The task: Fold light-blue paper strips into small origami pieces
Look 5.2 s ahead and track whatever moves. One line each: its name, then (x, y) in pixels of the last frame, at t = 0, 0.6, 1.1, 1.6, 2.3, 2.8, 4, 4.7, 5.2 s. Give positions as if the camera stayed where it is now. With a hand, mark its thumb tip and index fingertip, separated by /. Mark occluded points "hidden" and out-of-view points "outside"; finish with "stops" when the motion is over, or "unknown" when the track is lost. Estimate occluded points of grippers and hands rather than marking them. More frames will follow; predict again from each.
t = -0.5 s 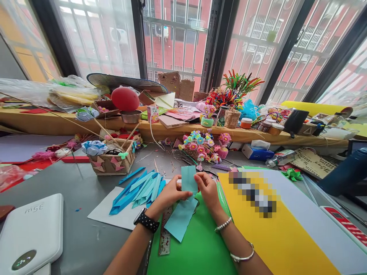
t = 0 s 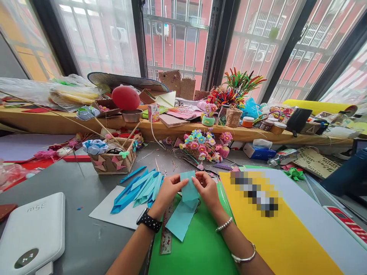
light-blue paper strip with a pointed fold: (189, 188) (188, 190) (188, 191) (186, 192) (186, 194) (187, 193) (188, 197) stops
left hand: (191, 180)/(191, 182) (188, 177)/(188, 184) (187, 175)/(189, 178) (185, 174)/(185, 176) (188, 177)/(188, 177) (190, 183)/(185, 175) (193, 185)/(187, 176) (194, 188)/(187, 179) (194, 188)/(187, 179)
right hand: (193, 178)/(193, 178) (193, 180)/(191, 178) (193, 182)/(186, 177) (192, 184)/(183, 176) (190, 181)/(188, 183) (191, 179)/(190, 182) (193, 178)/(196, 186) (190, 180)/(198, 190) (196, 175)/(199, 190)

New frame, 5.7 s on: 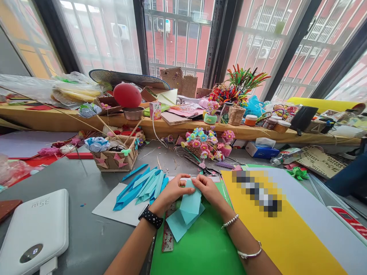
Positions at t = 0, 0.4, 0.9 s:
light-blue paper strip with a pointed fold: (191, 200) (191, 202) (190, 180)
left hand: (196, 190)/(192, 178) (197, 192)/(193, 179) (191, 179)/(187, 169)
right hand: (192, 179)/(198, 187) (191, 180)/(198, 187) (199, 172)/(202, 180)

